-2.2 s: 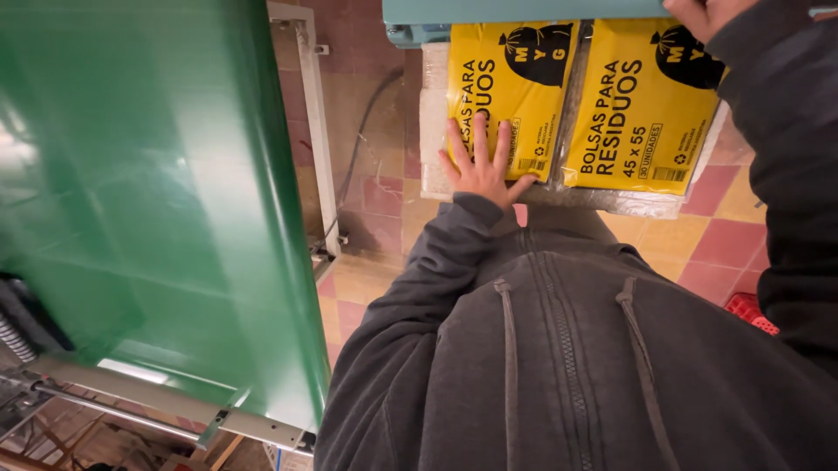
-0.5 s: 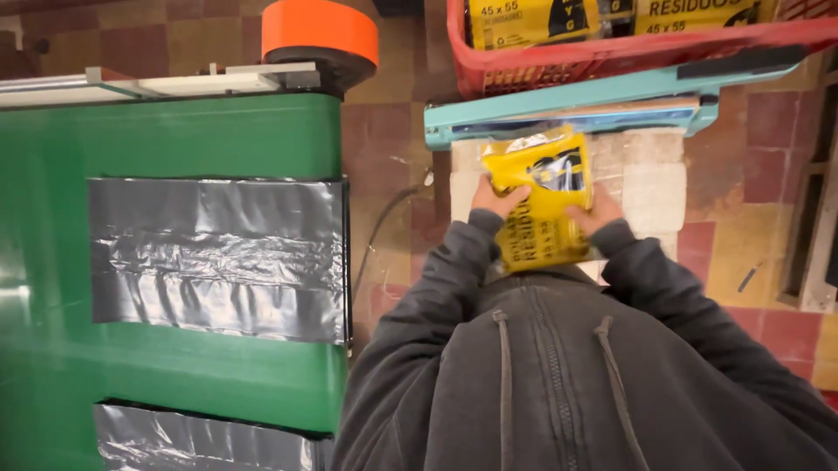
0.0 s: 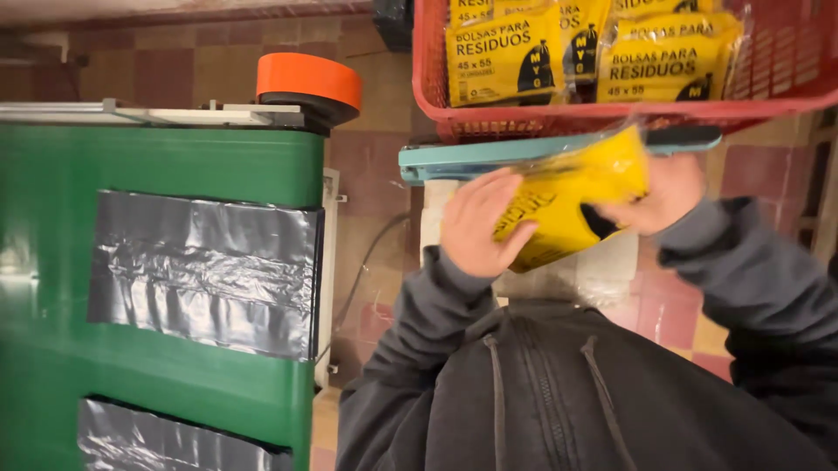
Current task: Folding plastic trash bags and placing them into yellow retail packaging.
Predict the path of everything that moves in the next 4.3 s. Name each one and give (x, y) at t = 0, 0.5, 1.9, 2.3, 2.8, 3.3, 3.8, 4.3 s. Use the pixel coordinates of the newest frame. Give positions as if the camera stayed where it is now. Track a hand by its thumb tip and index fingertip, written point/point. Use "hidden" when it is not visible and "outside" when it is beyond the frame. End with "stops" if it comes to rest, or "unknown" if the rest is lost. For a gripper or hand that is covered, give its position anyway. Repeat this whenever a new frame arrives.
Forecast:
stack of black trash bags: (177, 442) (177, 442) (220, 439) (227, 415) (227, 446) (226, 462) (224, 454) (229, 462)
left hand: (529, 230)/(517, 191) (366, 335)/(346, 328) outside outside outside outside outside outside

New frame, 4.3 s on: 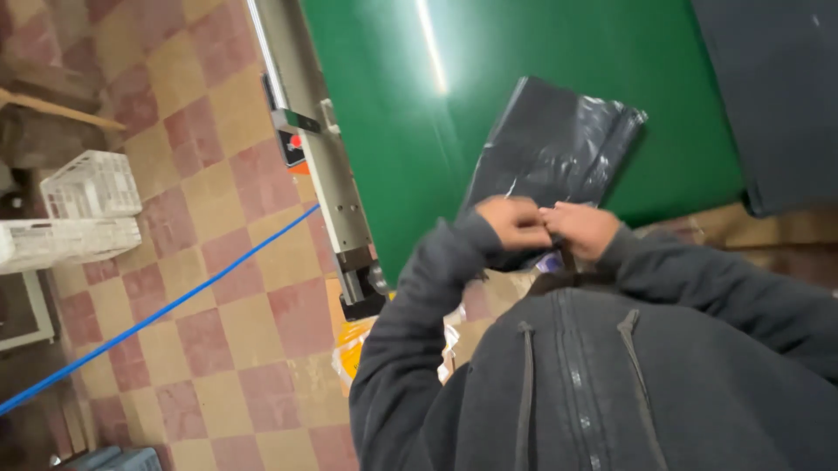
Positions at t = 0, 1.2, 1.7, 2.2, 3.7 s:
stack of black trash bags: (779, 98) outside outside (785, 17) outside
left hand: (527, 236)/(526, 228) (778, 133)/(790, 115) (660, 28)/(644, 41) (659, 31)/(636, 57) (787, 154)/(772, 155)
right hand: (562, 237)/(543, 220) outside unknown

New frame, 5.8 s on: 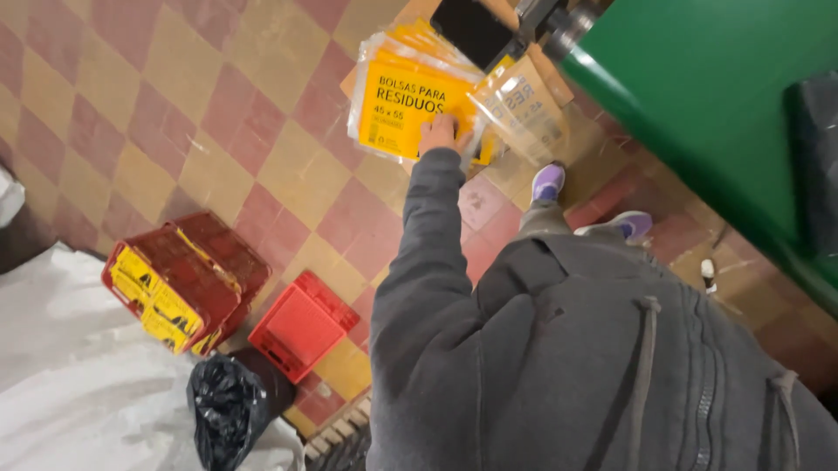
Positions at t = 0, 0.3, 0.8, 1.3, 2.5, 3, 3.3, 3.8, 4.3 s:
yellow printed packaging sleeve: (412, 107) (411, 115) (419, 108) outside outside outside outside outside outside
left hand: (475, 135)/(457, 124) (497, 105)/(477, 75) (493, 99)/(478, 86) outside outside outside outside outside outside

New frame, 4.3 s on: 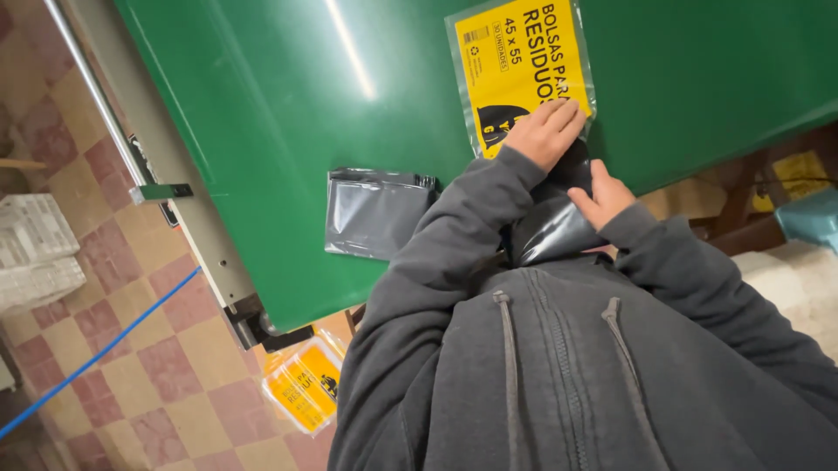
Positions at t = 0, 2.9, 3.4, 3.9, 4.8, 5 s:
stack of black trash bags: (377, 213) hidden hidden (389, 267) (424, 245) (426, 241)
yellow printed packaging sleeve: (521, 76) hidden hidden hidden (549, 79) (549, 79)
yellow printed packaging sleeve: hidden (297, 377) (318, 364) (309, 227) (340, 186) (336, 185)
left hand: (572, 130)/(581, 111) (333, 353)/(327, 357) (332, 350)/(332, 352) (340, 227)/(331, 224) (413, 193)/(390, 180) (403, 180)/(397, 179)

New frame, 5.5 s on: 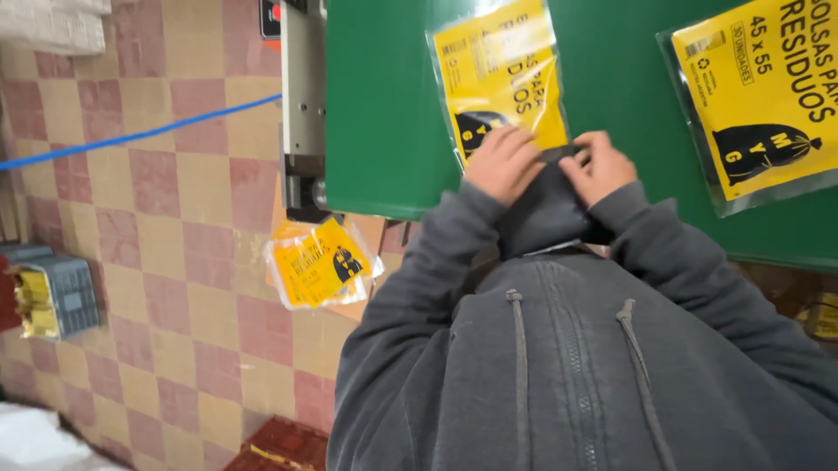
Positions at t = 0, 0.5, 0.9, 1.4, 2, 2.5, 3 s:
stack of black trash bags: (547, 207) (525, 205) (550, 232) hidden hidden hidden hidden
yellow printed packaging sleeve: (500, 85) (520, 100) (550, 163) (803, 16) (781, 104) (766, 101) (782, 108)
left hand: (539, 164)/(534, 149) (474, 170)/(474, 177) (487, 224)/(479, 237) (610, 83)/(607, 115) outside/(837, 59) (827, 163)/outside (770, 158)/(774, 83)
right hand: (564, 165)/(580, 147) (585, 154)/(585, 161) (608, 216)/(606, 226) outside outside (829, 157)/(829, 161) outside

